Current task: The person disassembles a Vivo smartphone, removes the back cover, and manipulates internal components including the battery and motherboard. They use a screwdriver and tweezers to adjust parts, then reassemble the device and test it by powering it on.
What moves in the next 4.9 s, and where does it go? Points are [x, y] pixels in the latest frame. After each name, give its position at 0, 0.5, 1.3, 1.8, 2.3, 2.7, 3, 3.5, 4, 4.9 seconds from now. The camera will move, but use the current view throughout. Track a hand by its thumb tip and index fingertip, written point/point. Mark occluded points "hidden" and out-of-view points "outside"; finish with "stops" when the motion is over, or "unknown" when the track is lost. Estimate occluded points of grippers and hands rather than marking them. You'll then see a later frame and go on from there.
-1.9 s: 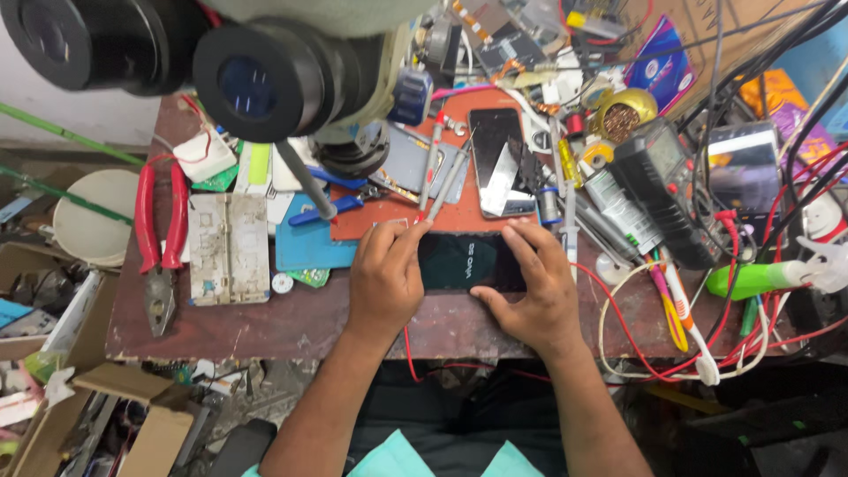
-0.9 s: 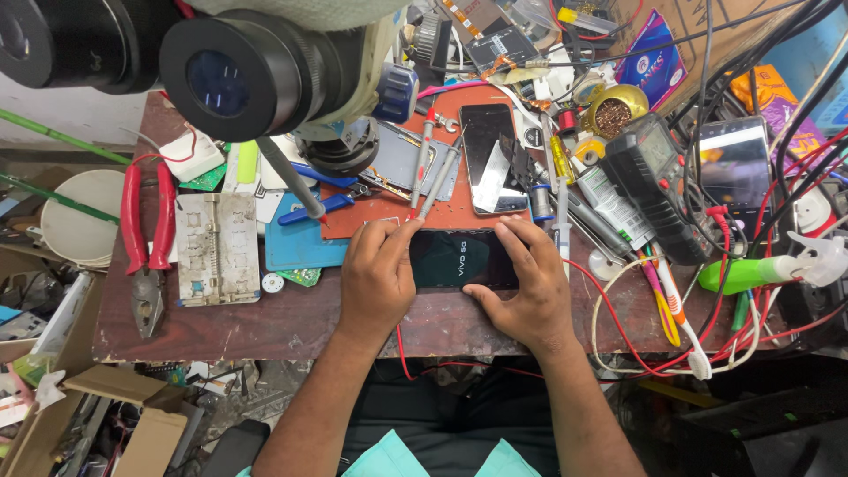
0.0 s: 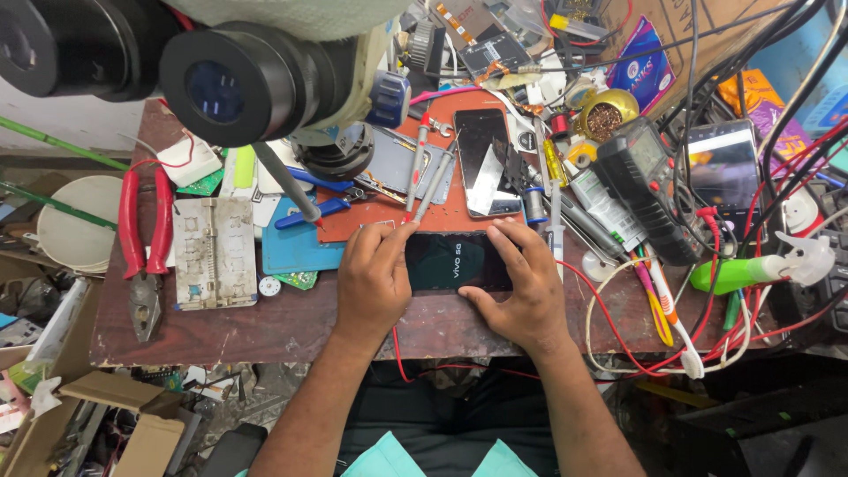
Vivo smartphone with open back: [461, 262] [461, 262] [466, 260] [466, 262] [465, 262] [468, 275] [478, 276] [501, 289] stops
left hand: [402, 246]/[413, 221] [401, 248]/[413, 221] [403, 246]/[413, 222] [402, 248]/[413, 223] [402, 248]/[413, 223] [406, 270]/[426, 249] [403, 285]/[405, 278] [400, 283]/[405, 263] [419, 266]/[414, 262] [396, 252]/[390, 242]
right hand: [462, 292]/[491, 229] [462, 293]/[491, 229] [534, 284]/[584, 218] [532, 279]/[582, 215] [531, 279]/[579, 216] [480, 281]/[488, 252] [491, 297]/[483, 298] [502, 315]/[499, 327] stops

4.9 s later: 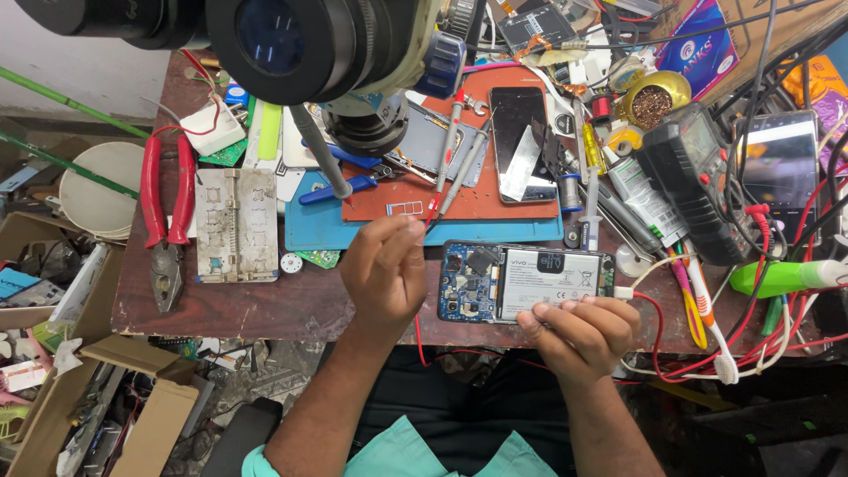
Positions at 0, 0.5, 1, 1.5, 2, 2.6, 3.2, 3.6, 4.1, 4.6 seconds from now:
Vivo smartphone with open back: [525, 285] [522, 283] [522, 284] [517, 287] [517, 288] [525, 283] [509, 260] [491, 245] stops
red charging cable with white plug: [656, 347] [656, 347] [656, 347] [656, 347] [656, 347] [656, 347] [656, 347] [656, 347] [677, 380] [679, 381]
left hand: [420, 235]/[416, 225] [436, 240]/[433, 234] [408, 229]/[406, 223] [408, 236]/[415, 228] [405, 234]/[413, 226] [409, 242]/[421, 230] [502, 292]/[514, 279] [473, 262]/[492, 255] [471, 254]/[492, 251] [469, 251]/[490, 248]
right hand: [524, 308]/[521, 321] [519, 308]/[518, 317] [517, 311]/[519, 324] [515, 314]/[511, 319] [508, 317]/[510, 320] [516, 310]/[521, 322] [513, 294]/[516, 289] [540, 317]/[583, 258] [558, 299]/[567, 280] [576, 297]/[588, 271]

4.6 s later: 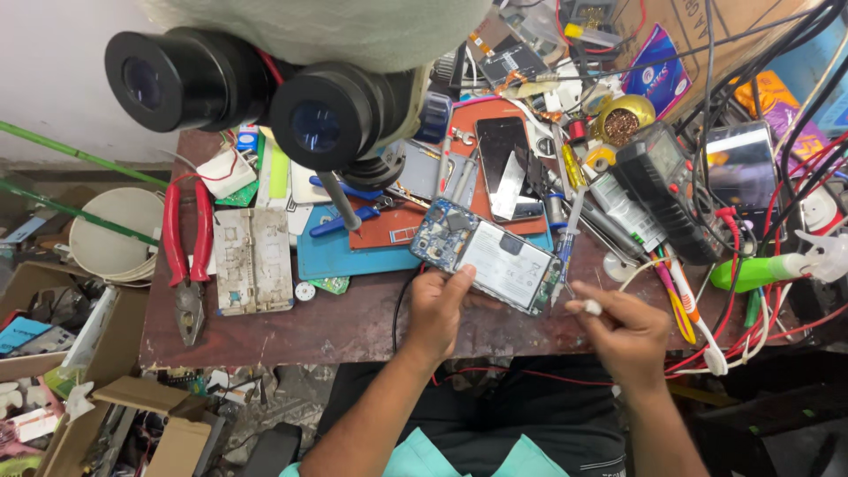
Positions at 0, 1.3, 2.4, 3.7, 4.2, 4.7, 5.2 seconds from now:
red charging cable with white plug: [670, 374] [619, 383] stops
left hand: [469, 268]/[488, 264] [484, 293]/[489, 277] [448, 256]/[475, 245] stops
right hand: [574, 305]/[583, 279] [494, 277]/[482, 248] [505, 259]/[491, 233] [498, 294]/[512, 216] stops

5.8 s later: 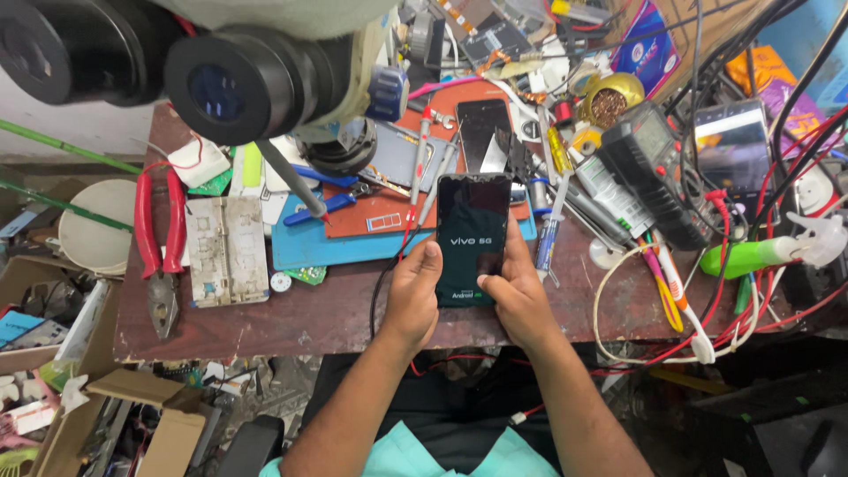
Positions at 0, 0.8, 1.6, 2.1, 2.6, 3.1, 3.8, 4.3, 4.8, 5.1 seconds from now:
Vivo smartphone with open back: [470, 240] [471, 241] [471, 241] [472, 240] [472, 241] [472, 241] [471, 241] [475, 243] [484, 247] [485, 250]
left hand: [431, 251]/[457, 240] [431, 247]/[457, 234] [432, 247]/[458, 238] [431, 246]/[460, 239] [431, 246]/[460, 239] [432, 247]/[458, 241] [432, 242]/[460, 238] [436, 251]/[460, 237] [438, 260]/[461, 253] [443, 259]/[470, 252]
right hand: [482, 283]/[500, 205] [482, 283]/[500, 204] [482, 284]/[500, 206] [482, 284]/[499, 206] [482, 284]/[498, 206] [482, 284]/[497, 207] [474, 284]/[500, 205] [487, 252]/[505, 208] [447, 282]/[491, 220] [468, 260]/[482, 230]

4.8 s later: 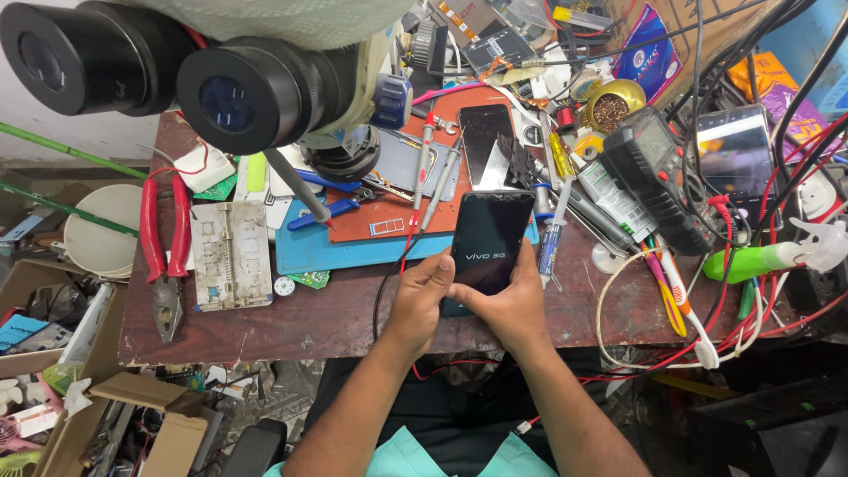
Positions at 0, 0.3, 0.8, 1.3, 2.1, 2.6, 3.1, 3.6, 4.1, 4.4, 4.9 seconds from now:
small SIM card tray: [387, 227] [387, 227] [387, 227] [387, 227] hidden hidden hidden [371, 238] [368, 241] [374, 241] hidden
left hand: [441, 265]/[463, 257] [446, 263]/[473, 256] [443, 255]/[467, 242] [433, 261]/[437, 241] [400, 223]/[420, 217] [405, 229]/[396, 226] [368, 253]/[368, 256] [372, 239]/[360, 240] [363, 253]/[366, 243] [372, 252]/[366, 249] [382, 238]/[367, 246]
right hand: [450, 286]/[493, 224] [470, 264]/[485, 234] [477, 265]/[484, 234] [481, 268]/[496, 227] [471, 271]/[483, 233] stops

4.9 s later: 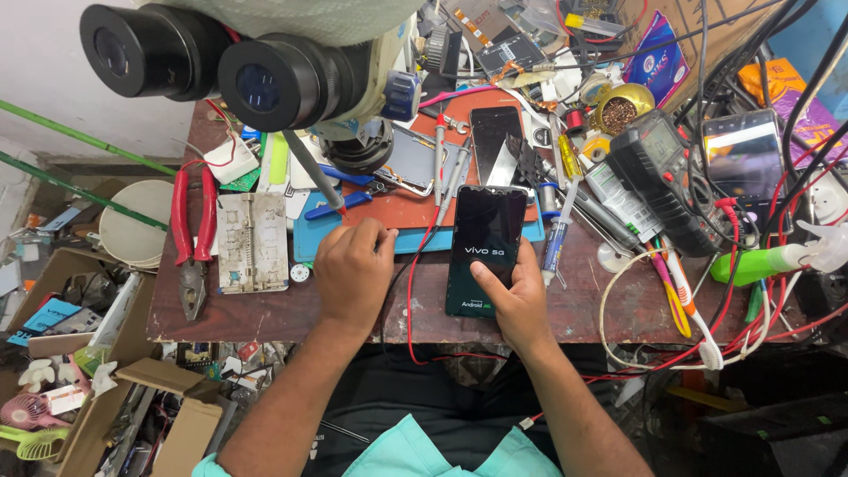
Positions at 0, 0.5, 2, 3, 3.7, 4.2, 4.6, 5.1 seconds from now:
Vivo smartphone with open back: [486, 250] [486, 250] [497, 235] [486, 238] stops
left hand: [394, 233]/[379, 240] [372, 257]/[384, 246] [449, 231]/[470, 216] [445, 227]/[471, 225] [447, 227]/[464, 240] [453, 232]/[475, 221] stops
right hand: [476, 267]/[489, 233] [476, 266]/[488, 233] [485, 250]/[505, 205] [488, 266]/[522, 196] stops

